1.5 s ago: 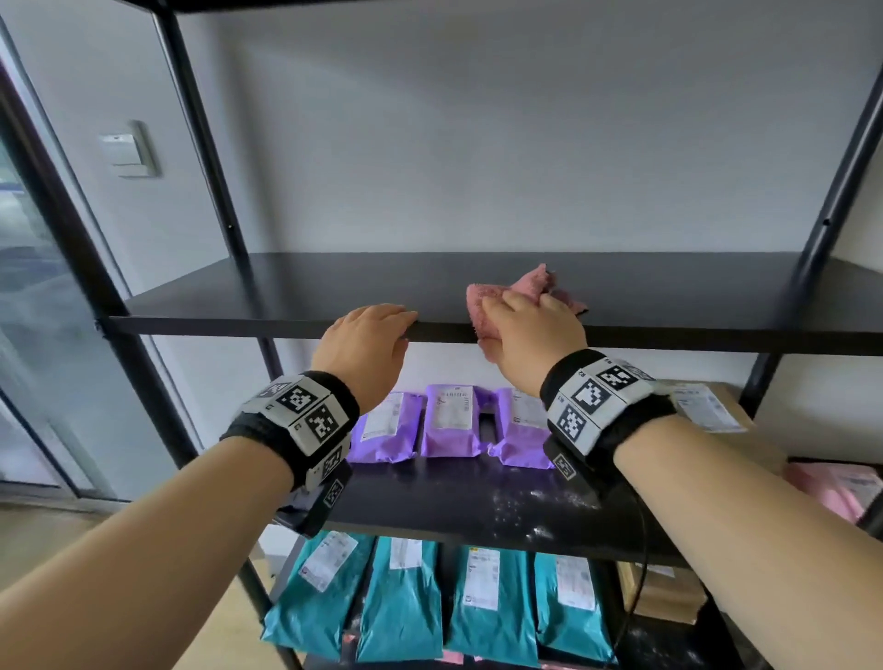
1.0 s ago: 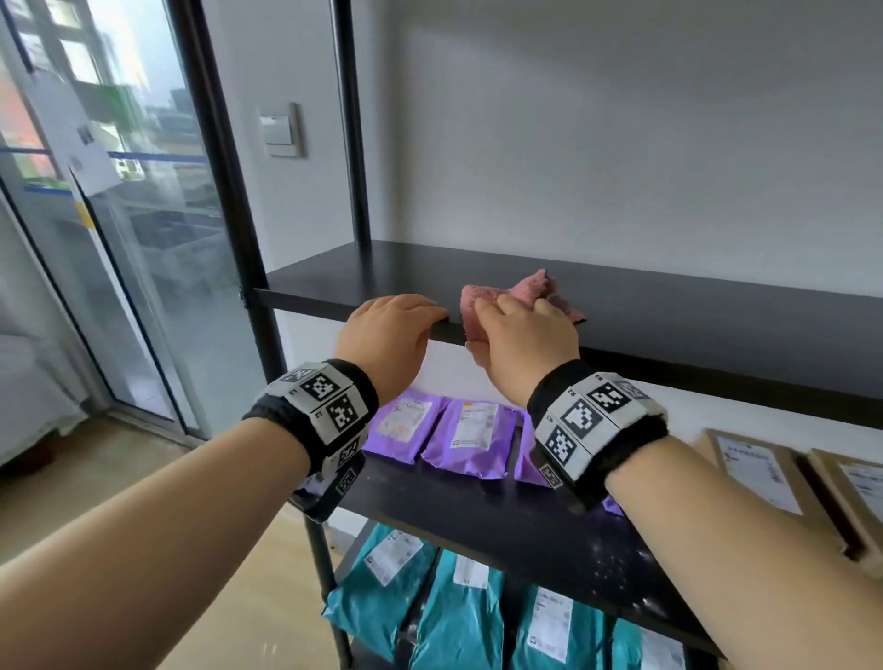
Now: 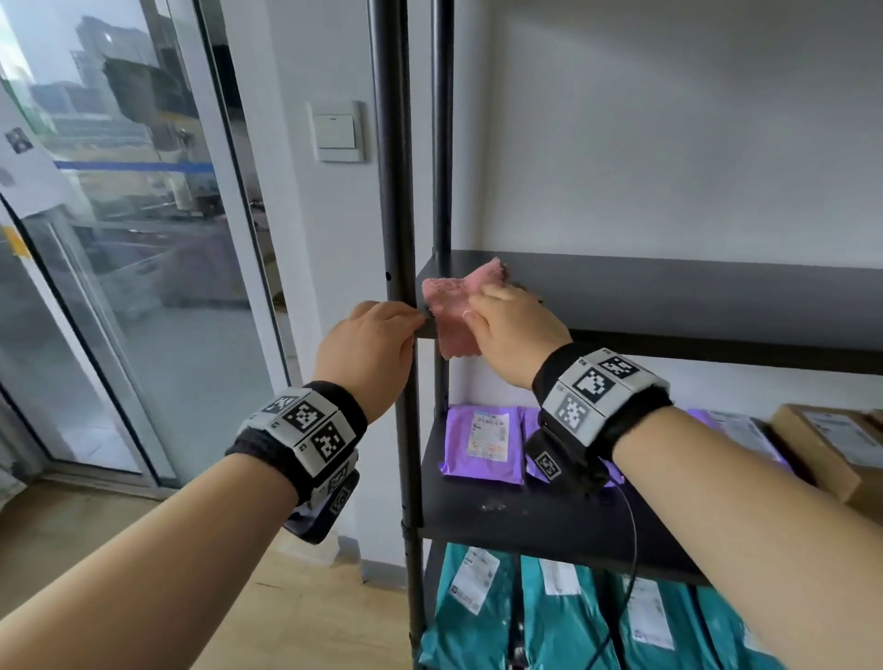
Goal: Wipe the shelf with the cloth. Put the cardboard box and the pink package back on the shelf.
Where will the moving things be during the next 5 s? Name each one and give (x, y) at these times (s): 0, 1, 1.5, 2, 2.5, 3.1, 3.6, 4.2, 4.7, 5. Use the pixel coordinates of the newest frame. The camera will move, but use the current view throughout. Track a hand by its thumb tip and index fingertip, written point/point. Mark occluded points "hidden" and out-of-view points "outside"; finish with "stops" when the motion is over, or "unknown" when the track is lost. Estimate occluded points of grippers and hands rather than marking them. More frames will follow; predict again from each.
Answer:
left hand: (404, 330)/(424, 320) (414, 325)/(432, 301) (442, 332)/(468, 308) (650, 384)/(681, 376) outside outside outside outside outside outside
right hand: (468, 310)/(475, 315) (453, 303)/(461, 319) (489, 320)/(488, 295) (747, 386)/(726, 362) outside outside outside outside outside outside

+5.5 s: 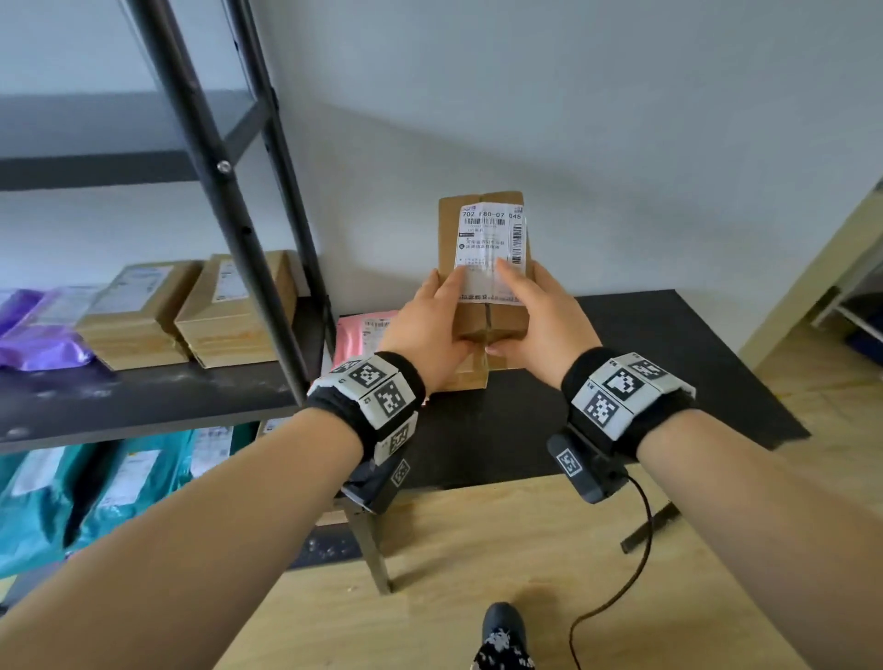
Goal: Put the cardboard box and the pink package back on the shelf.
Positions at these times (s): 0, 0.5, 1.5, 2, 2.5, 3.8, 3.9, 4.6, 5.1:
tall cardboard box: (484, 273) (301, 251) (45, 67) (113, 62) (156, 66) (179, 70) (183, 73) (153, 59) (156, 62)
left hand: (477, 338)/(460, 261) (270, 349)/(246, 243) outside outside outside outside outside outside (41, 100)/(80, 114)
right hand: (487, 346)/(499, 257) (271, 357)/(283, 204) outside outside outside outside outside outside (155, 103)/(130, 108)

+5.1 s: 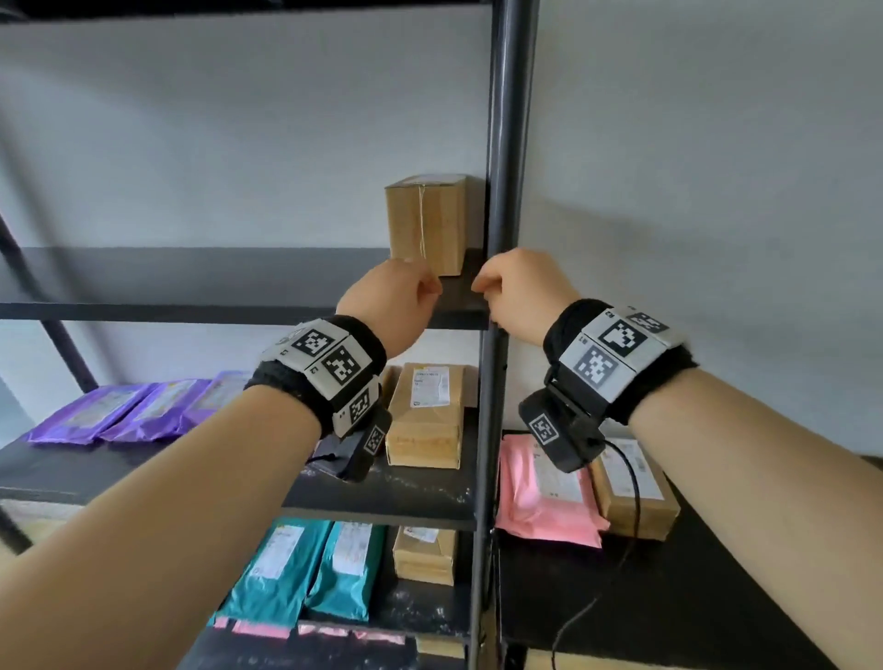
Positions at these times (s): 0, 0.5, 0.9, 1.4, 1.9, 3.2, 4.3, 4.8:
small cardboard box: (633, 486) (633, 486) (633, 486) (615, 485) (639, 458) (336, 271) (336, 240) (337, 241)
left hand: (429, 281)/(439, 287) (578, 431)/(585, 432) (635, 479)/(629, 447) (633, 508)/(608, 459) (652, 493)/(632, 438) (298, 310)/(281, 233) (302, 211)/(318, 202) (306, 213)/(322, 203)
right hand: (497, 285)/(471, 284) (691, 427)/(661, 421) (687, 466)/(683, 456) (655, 508)/(646, 461) (676, 506)/(673, 441) (351, 306)/(353, 254) (337, 214)/(345, 216) (327, 215)/(343, 205)

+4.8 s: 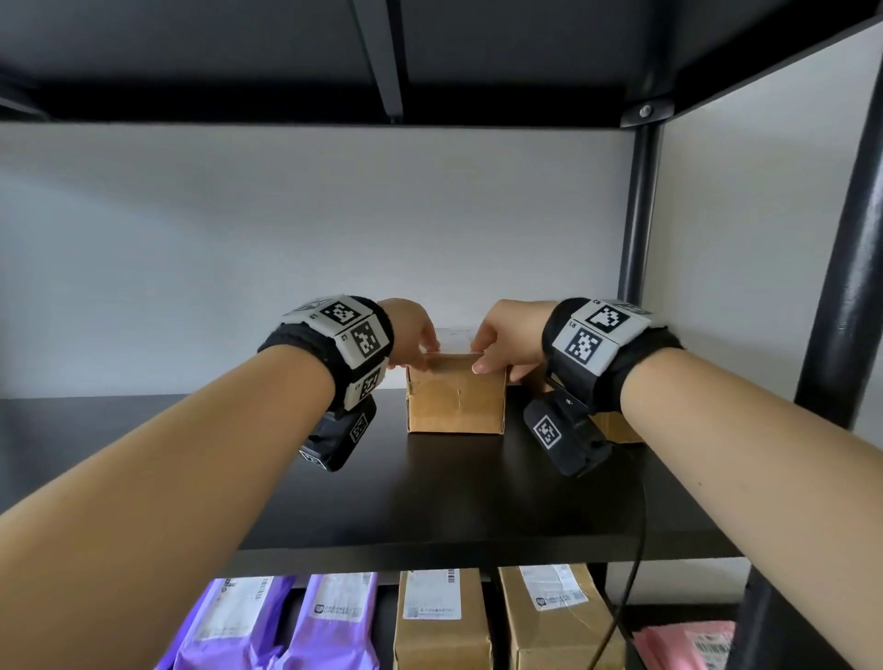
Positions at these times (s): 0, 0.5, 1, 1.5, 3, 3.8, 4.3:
small cardboard box: (455, 390) (456, 390) (458, 389) (458, 386) (491, 382) stops
left hand: (432, 362)/(440, 344) (432, 361)/(438, 342) (437, 363)/(441, 339) (440, 360)/(423, 360) outside outside/(709, 667) outside
right hand: (470, 366)/(474, 348) (476, 363)/(473, 345) (478, 360)/(474, 342) (483, 359)/(483, 360) outside outside outside

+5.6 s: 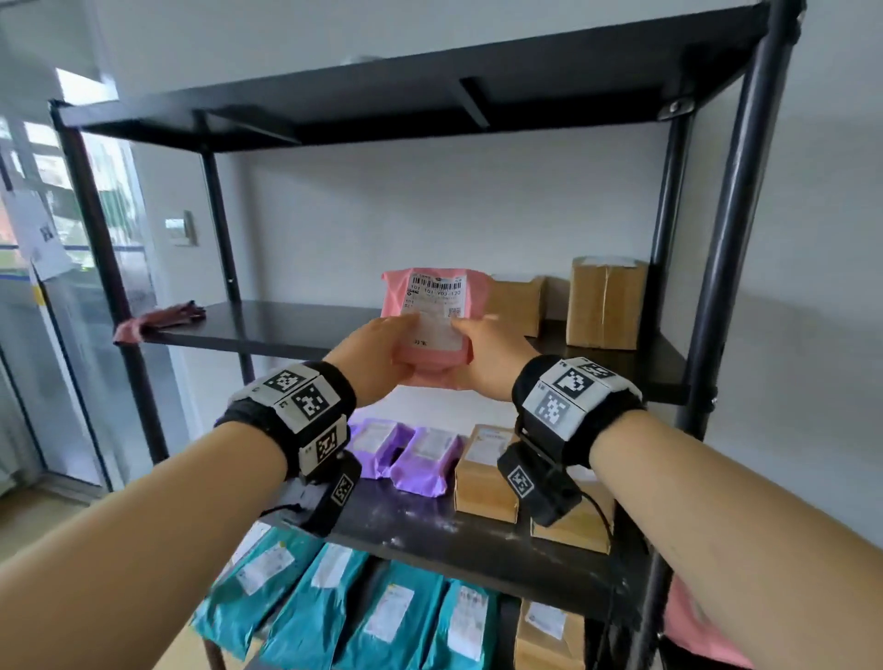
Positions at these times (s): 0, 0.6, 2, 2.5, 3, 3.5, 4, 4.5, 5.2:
pink package with white label: (436, 318) (412, 304) (421, 317) stops
pink package with blue-marked label: (704, 624) (704, 624) (704, 624) (704, 624) (704, 624) (704, 624) (704, 624) (704, 624) (706, 582)
left hand: (408, 364)/(417, 315) (396, 300)/(402, 300) (406, 315)/(416, 304) (403, 316)/(415, 310) (406, 302)/(413, 292) (423, 287)/(431, 288) (445, 358)/(455, 363) (615, 518)/(627, 530) (727, 643)/(699, 578)
right hand: (425, 376)/(439, 331) (419, 308)/(430, 302) (425, 324)/(429, 310) (425, 325)/(427, 314) (429, 311)/(430, 300) (447, 299)/(437, 296) (492, 364)/(477, 357) (700, 525)/(682, 511) (758, 658)/(744, 590)

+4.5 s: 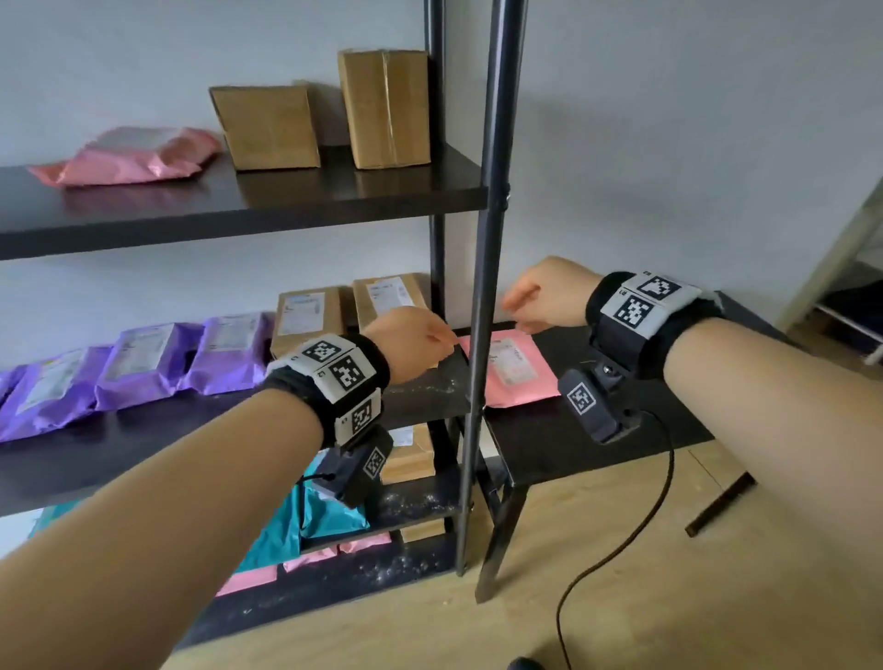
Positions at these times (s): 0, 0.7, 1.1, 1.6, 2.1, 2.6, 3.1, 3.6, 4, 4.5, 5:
pink package with blue-marked label: (513, 366) (489, 379) (483, 385) (500, 395) (531, 388) (468, 329) (185, 210) outside outside (59, 176) outside
left hand: (449, 336)/(460, 342) (528, 393)/(505, 358) (526, 404)/(496, 355) (536, 413)/(521, 375) (555, 437)/(554, 394) (486, 452)/(493, 383) (78, 371)/(80, 254) outside outside outside outside
right hand: (515, 315)/(499, 309) (546, 393)/(533, 354) (538, 397)/(523, 359) (550, 400)/(539, 374) (589, 442)/(575, 389) (540, 450)/(531, 371) (198, 344)/(158, 233) outside outside outside outside

